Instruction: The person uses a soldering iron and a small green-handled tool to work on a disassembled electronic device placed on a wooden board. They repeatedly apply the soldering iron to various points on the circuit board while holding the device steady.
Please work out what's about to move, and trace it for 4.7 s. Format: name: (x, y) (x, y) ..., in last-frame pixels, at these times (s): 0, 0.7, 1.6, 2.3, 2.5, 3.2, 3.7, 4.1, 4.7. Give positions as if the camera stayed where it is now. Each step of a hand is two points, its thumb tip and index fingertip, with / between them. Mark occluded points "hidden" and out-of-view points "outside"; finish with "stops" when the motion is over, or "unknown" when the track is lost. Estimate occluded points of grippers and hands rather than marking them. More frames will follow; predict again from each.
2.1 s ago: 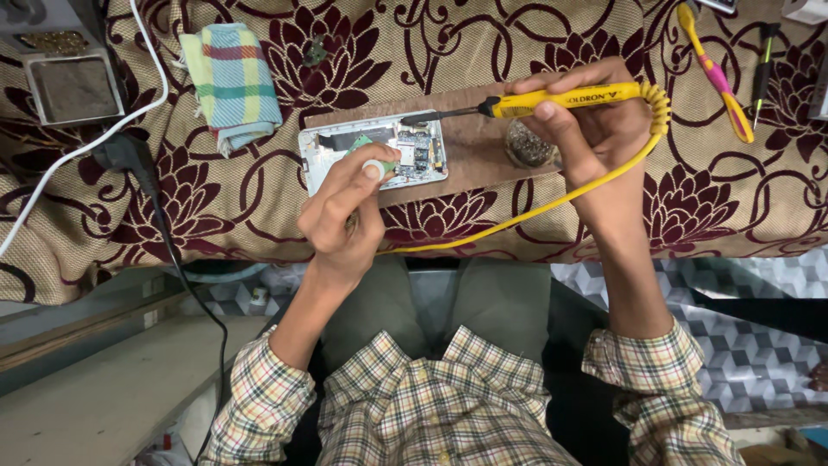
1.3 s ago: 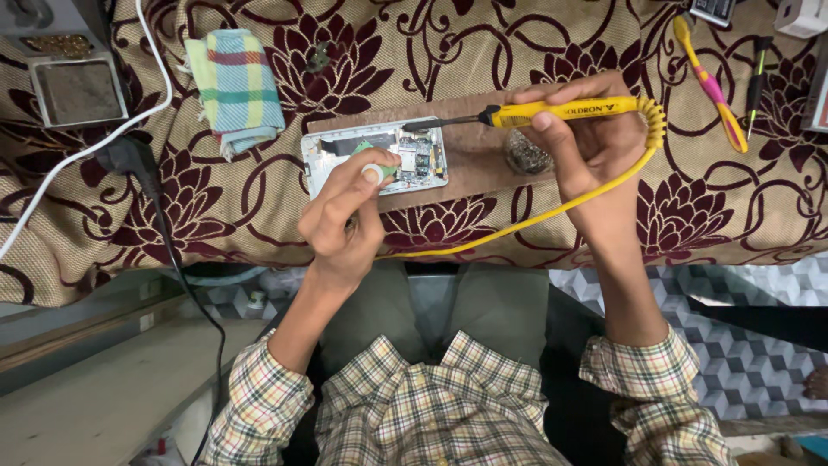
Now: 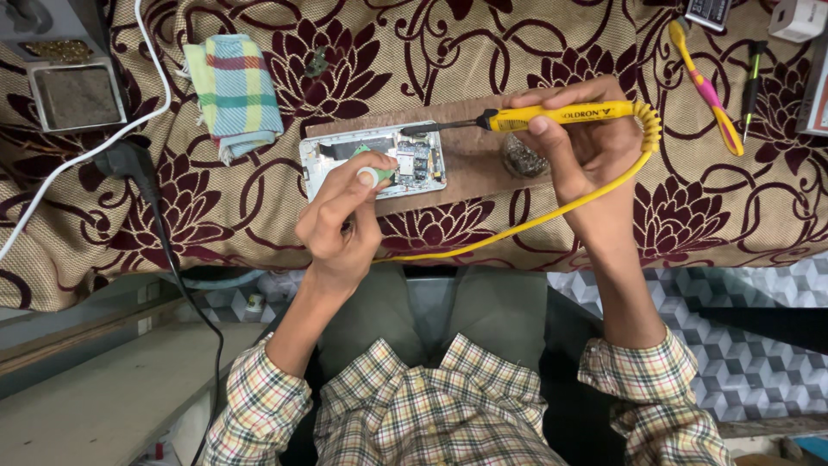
yellow soldering iron: (549, 116) (546, 119) (545, 121) (543, 121) (543, 122) (708, 130) (673, 134) stops
right hand: (537, 119)/(553, 104) (536, 123)/(552, 105) (535, 126)/(550, 105) (534, 125)/(548, 108) (536, 124)/(550, 107) (679, 121)/(700, 113) (647, 128)/(666, 113) (653, 134)/(675, 117) (654, 131)/(674, 117)

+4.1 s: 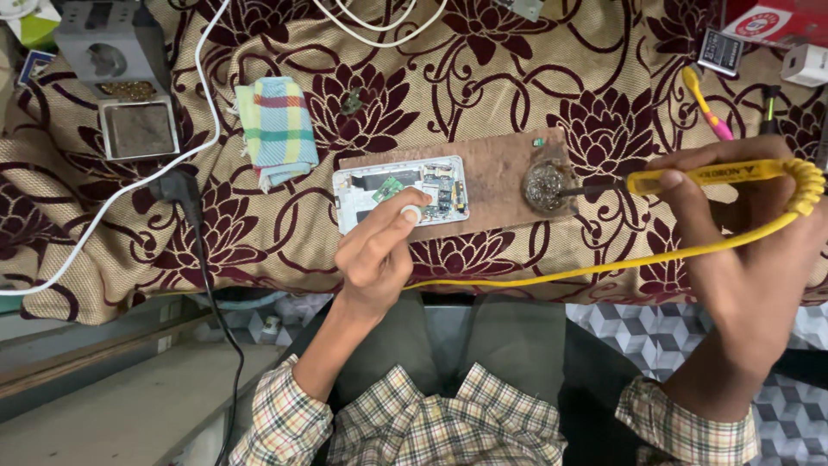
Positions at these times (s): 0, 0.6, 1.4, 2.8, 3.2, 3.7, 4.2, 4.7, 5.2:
yellow soldering iron: (699, 176) (698, 178) (571, 205) (547, 196) (552, 194) (540, 207) (525, 221) (530, 216) (524, 220)
small green-handled tool with white cap: (415, 212) (416, 213) (413, 213) (415, 214) (420, 222) (412, 216) (404, 208) (415, 206) (396, 202)
left hand: (401, 213)/(407, 209) (400, 213)/(406, 211) (401, 214)/(407, 207) (402, 213)/(409, 212) (408, 225)/(417, 221) (403, 214)/(408, 215) (395, 207)/(395, 205) (414, 207)/(407, 203) (390, 203)/(382, 201)
right hand: (674, 174)/(695, 159) (675, 172)/(694, 160) (555, 206)/(570, 193) (534, 201)/(550, 190) (539, 199)/(559, 181) (522, 209)/(536, 190) (509, 219)/(513, 208) (514, 216)/(523, 206) (510, 223)/(518, 208)

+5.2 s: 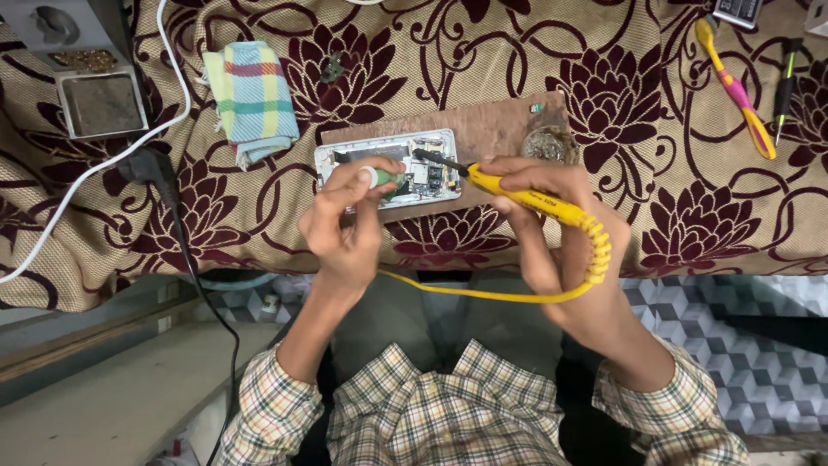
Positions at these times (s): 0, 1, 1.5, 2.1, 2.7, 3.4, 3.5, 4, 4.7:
yellow soldering iron: (517, 194) (520, 190) (521, 191) (518, 196) (520, 190) (521, 192) (522, 192) (520, 190) (741, 160)
left hand: (374, 177)/(364, 175) (397, 176)/(371, 170) (388, 175)/(366, 169) stops
right hand: (503, 198)/(511, 182) (505, 195)/(504, 171) (505, 196)/(505, 174) (504, 199)/(505, 181) (505, 194)/(505, 176) (503, 192)/(508, 176) (505, 192)/(507, 176) (502, 192)/(505, 175) (719, 145)/(718, 146)

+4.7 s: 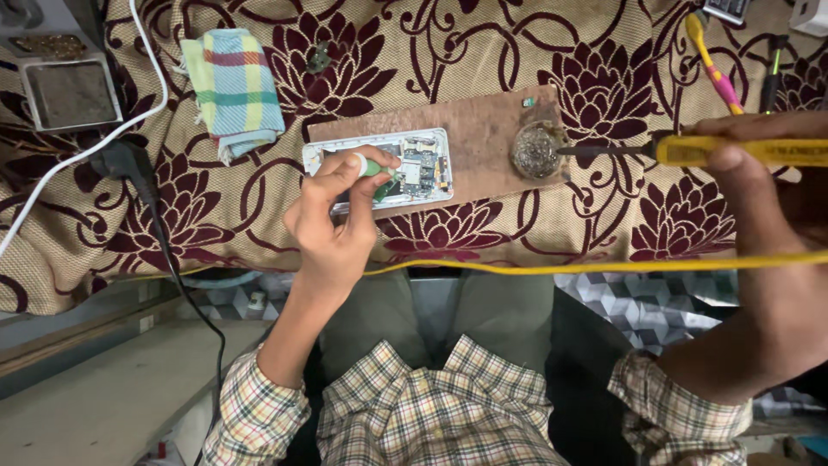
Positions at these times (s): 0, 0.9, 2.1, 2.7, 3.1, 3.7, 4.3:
yellow soldering iron: (744, 151) (694, 131) (619, 161) (545, 180) (537, 177) stops
left hand: (371, 169)/(355, 160) (370, 174)/(354, 166) (372, 171)/(352, 165) (379, 175)/(363, 169) (382, 175)/(365, 169) (386, 276)/(383, 286) (390, 270)/(387, 276)
right hand: (721, 136)/(721, 137) (675, 135)/(687, 119) (595, 167)/(604, 145) (526, 184)/(524, 165) (521, 185)/(524, 170) (518, 186)/(522, 180) (505, 202)/(527, 168)

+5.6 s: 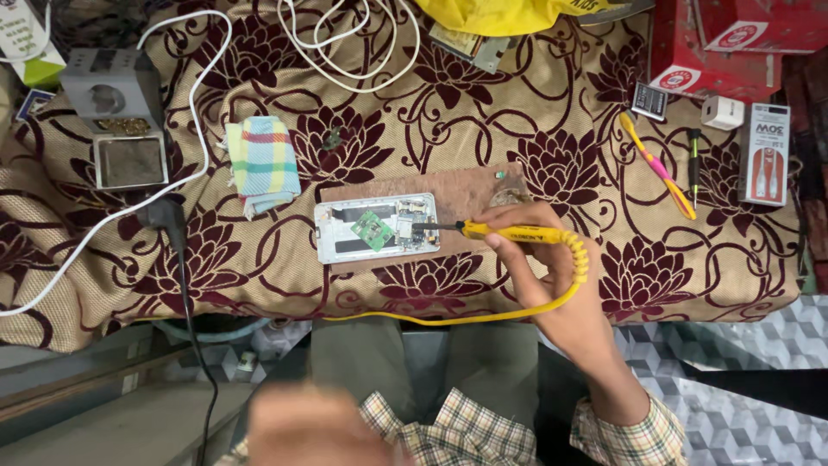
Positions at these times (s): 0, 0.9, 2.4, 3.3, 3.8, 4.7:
yellow soldering iron: (506, 233) (501, 232) (494, 235) (504, 223) (500, 224) (618, 206)
small green-handled tool with white cap: hidden (369, 235) (376, 247) (369, 245) (362, 241) (377, 252)
left hand: (365, 328)/(355, 313) (364, 236)/(362, 218) (364, 248)/(375, 226) (365, 243)/(378, 233) (364, 240)/(373, 225) (371, 251)/(387, 235)
right hand: (493, 239)/(492, 228) (492, 237)/(491, 223) (479, 238)/(479, 226) (492, 227)/(517, 189) (490, 235)/(493, 211) (591, 210)/(603, 190)

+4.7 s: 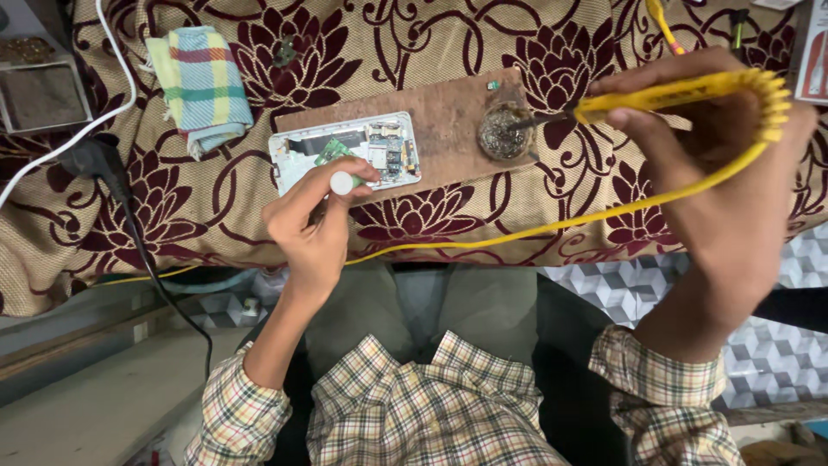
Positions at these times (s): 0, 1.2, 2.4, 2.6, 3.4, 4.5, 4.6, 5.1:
yellow soldering iron: (653, 97) (658, 99) (488, 147) (489, 146) (476, 158) (472, 162) (470, 162) (478, 164)
small green-handled tool with white cap: (351, 181) (351, 180) (351, 179) (351, 179) (351, 181) (336, 173) (337, 172) (333, 167)
left hand: (343, 180)/(360, 159) (342, 180)/(357, 160) (345, 177)/(358, 159) (345, 177)/(358, 159) (343, 178)/(358, 160) (336, 168)/(346, 157) (334, 168)/(345, 157) (333, 165)/(340, 152)
right hand: (616, 105)/(634, 75) (626, 106)/(641, 85) (472, 157)/(472, 140) (472, 156)/(475, 139) (459, 158)/(456, 145) (453, 165)/(456, 149) (448, 164)/(455, 150) (459, 169)/(459, 147)

